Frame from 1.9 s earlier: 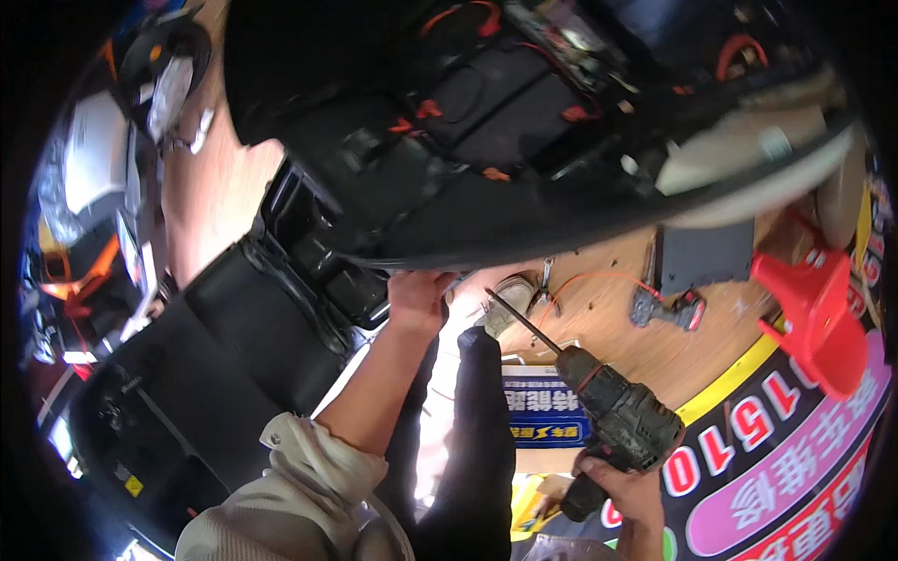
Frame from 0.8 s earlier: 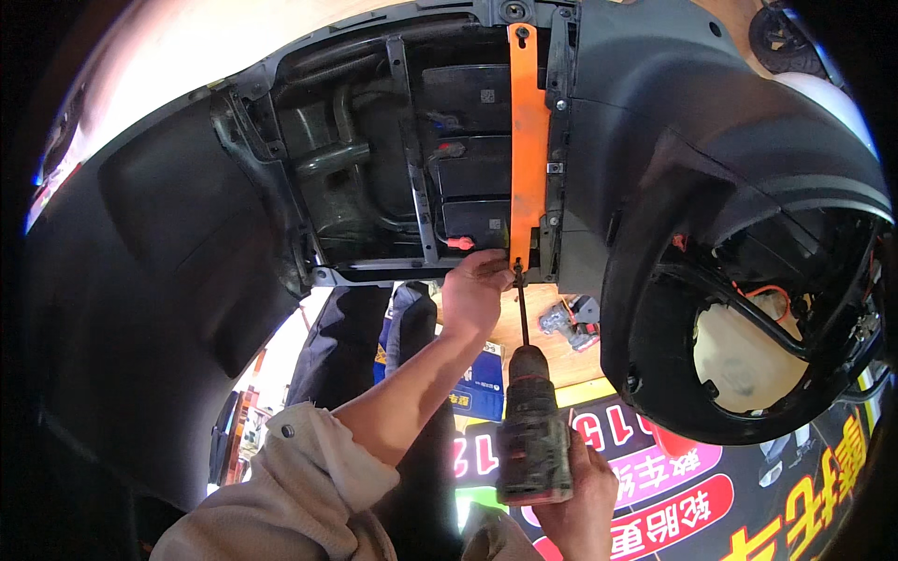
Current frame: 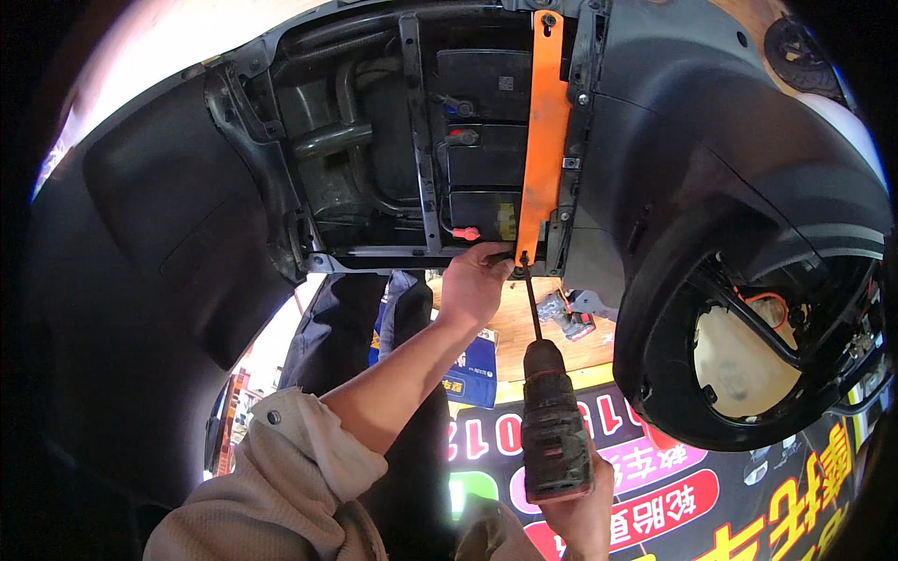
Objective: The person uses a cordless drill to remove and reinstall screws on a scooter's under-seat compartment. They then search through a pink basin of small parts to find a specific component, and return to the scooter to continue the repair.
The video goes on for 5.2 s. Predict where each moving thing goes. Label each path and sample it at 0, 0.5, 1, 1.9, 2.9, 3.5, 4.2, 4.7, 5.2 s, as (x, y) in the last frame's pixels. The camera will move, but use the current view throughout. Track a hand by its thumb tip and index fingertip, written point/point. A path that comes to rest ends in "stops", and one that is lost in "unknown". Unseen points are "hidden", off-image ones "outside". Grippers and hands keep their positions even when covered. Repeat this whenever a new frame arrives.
worn cordless drill with long bit: (554, 425) (552, 422) (544, 422) (517, 452) (552, 306) (539, 313) (556, 292) outside outside
left hand: (509, 261)/(508, 252) (513, 269)/(537, 281) (504, 276)/(502, 262) (517, 239)/(530, 261) (555, 30)/(572, 61) (548, 32)/(567, 60) (513, 31)/(522, 53) (518, 39)/(503, 38) (513, 39)/(498, 40)
right hand: (527, 473)/(551, 440) (522, 471)/(547, 431) (519, 471)/(550, 428) (511, 494)/(563, 433) (444, 405)/(510, 312) (450, 408)/(504, 335) (435, 412)/(479, 313) (316, 138)/(601, 88) (297, 128)/(564, 151)

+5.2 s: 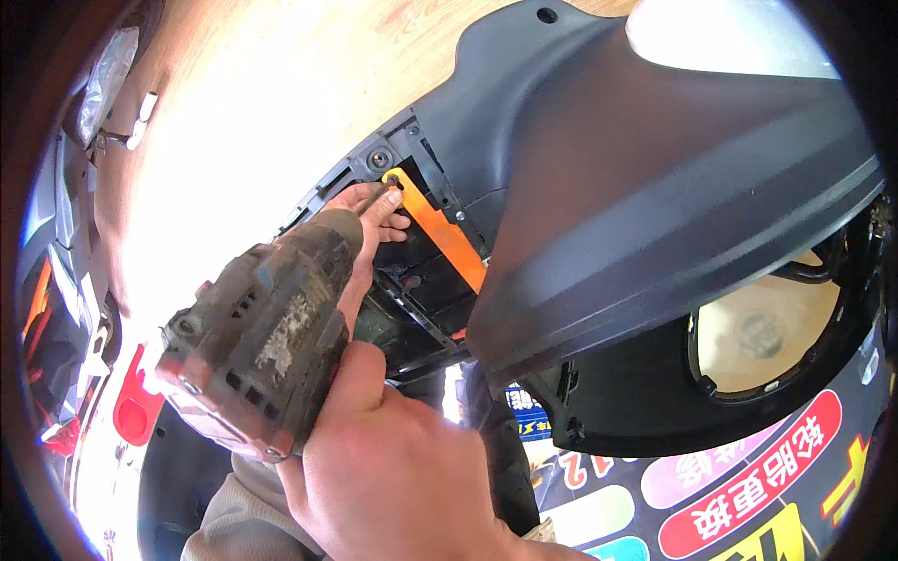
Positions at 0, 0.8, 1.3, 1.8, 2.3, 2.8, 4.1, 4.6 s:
worn cordless drill with long bit: (264, 337) (277, 342) (266, 339) (281, 333) (288, 344) (525, 461) (545, 417) (543, 418)
left hand: (398, 189)/(394, 188) (405, 187)/(397, 186) (402, 188)/(400, 189) (406, 183)/(403, 185) (402, 182)/(400, 180) (485, 331)/(499, 330) (602, 476)/(598, 460) (586, 471)/(593, 466)
right hand: (294, 437)/(368, 386) (308, 445)/(367, 390) (309, 414)/(364, 381) (318, 419)/(384, 364) (318, 418)/(372, 381) (514, 499)/(537, 457) (577, 475)/(593, 454) (582, 468)/(593, 457)

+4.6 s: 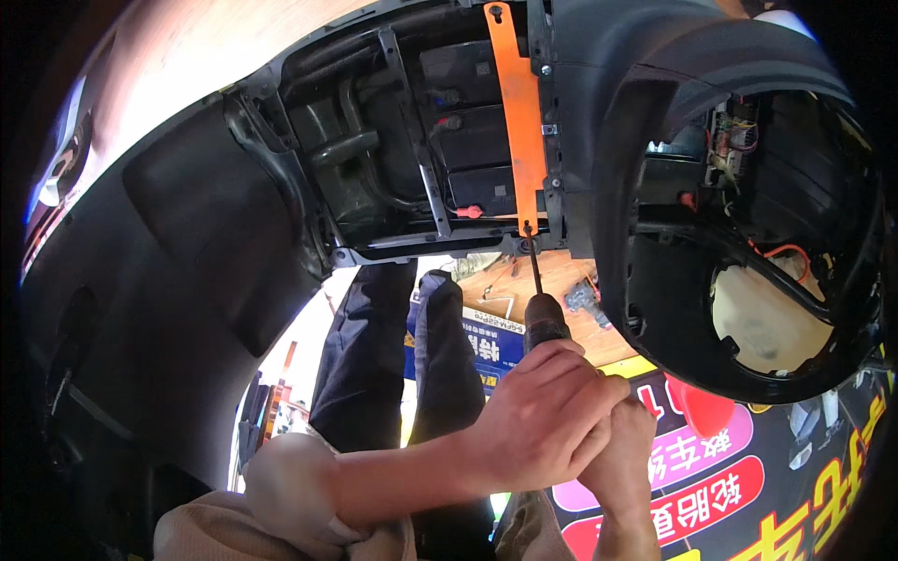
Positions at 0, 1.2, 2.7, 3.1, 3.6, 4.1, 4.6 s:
worn cordless drill with long bit: (547, 330) (516, 367) (404, 168) (378, 84) (380, 75) (387, 401) (513, 283)
left hand: (603, 402)/(623, 391) (487, 161)/(499, 129) (475, 23)/(491, 30) unknown
right hand: (564, 415)/(581, 404) (518, 393)/(534, 388) (387, 228)/(462, 190) (298, 115)/(393, 112) (296, 105)/(396, 101) (446, 433)/(446, 394) (509, 300)/(519, 305)

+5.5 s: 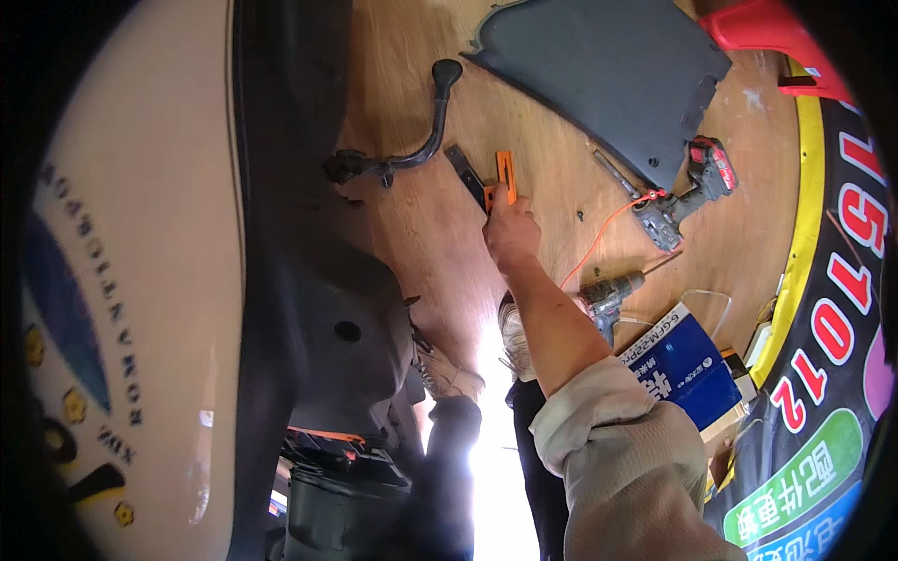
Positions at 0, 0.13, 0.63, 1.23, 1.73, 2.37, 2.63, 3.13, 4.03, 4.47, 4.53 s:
orange and black metal bracket: (494, 185) (494, 185) (515, 205) hidden (141, 324) (200, 310) (220, 320) (232, 345) (233, 346) (241, 340) (241, 342)
left hand: (326, 480)/(271, 458) (331, 469)/(278, 445) (221, 474)/(183, 455) (126, 429)/(113, 417) (117, 463)/(125, 434) (232, 393)/(241, 372) (264, 340)/(275, 318) (255, 325)/(282, 317) (264, 346)/(266, 317) (281, 336)/(277, 314) (273, 339)/(271, 315)
right hand: (493, 217)/(503, 191) (517, 222)/(532, 188) (501, 234)/(521, 192) unknown

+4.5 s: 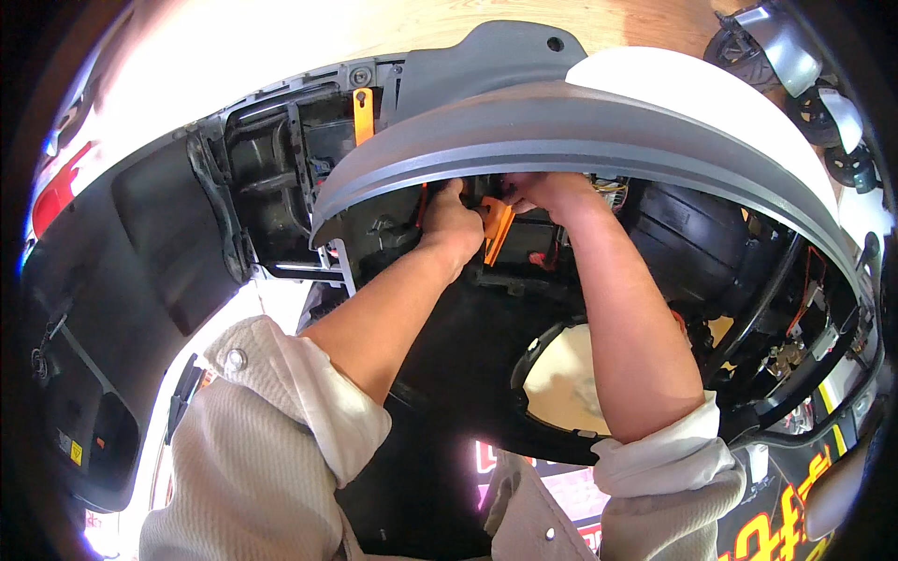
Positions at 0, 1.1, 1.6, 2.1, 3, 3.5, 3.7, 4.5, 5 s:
orange and black metal bracket: (495, 224) (501, 213) (495, 203) (496, 208) (497, 204) (500, 194) stops
left hand: (469, 210)/(474, 184) (473, 161)/(467, 158) (492, 163)/(466, 156) (488, 166)/(469, 150) (490, 168)/(465, 156) (492, 157)/(461, 131) (484, 160)/(453, 134) (486, 162)/(447, 124) (491, 161)/(470, 152)
right hand: (493, 173)/(496, 177) (511, 157)/(521, 150) (508, 147)/(516, 144) (505, 167)/(513, 159) (512, 181)/(521, 172) (511, 166)/(523, 156) (510, 174)/(521, 161) (508, 177)/(525, 161) (510, 180)/(527, 172)

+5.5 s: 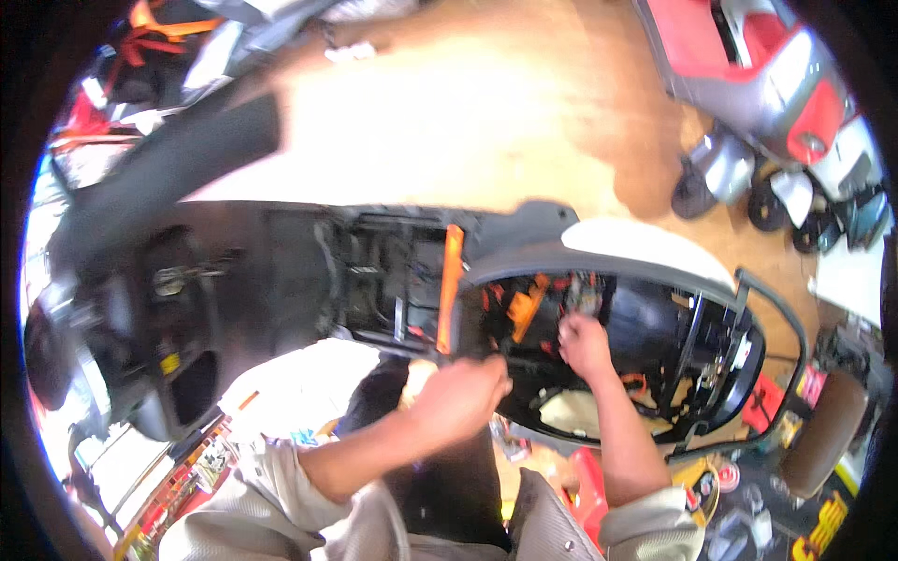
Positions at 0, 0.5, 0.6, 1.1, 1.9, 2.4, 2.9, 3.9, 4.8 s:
left hand: (505, 383)/(487, 382) (253, 500)/(254, 477) (224, 496)/(229, 476) (121, 430)/(122, 416) (71, 333)/(73, 331) (65, 276)/(66, 275) (48, 296)/(53, 296) (49, 234)/(50, 232) (57, 182)/(59, 179)
right hand: (560, 328)/(559, 334) (383, 386)/(396, 382) (313, 416)/(323, 409) (145, 423)/(142, 406) (47, 349)/(48, 347) unknown

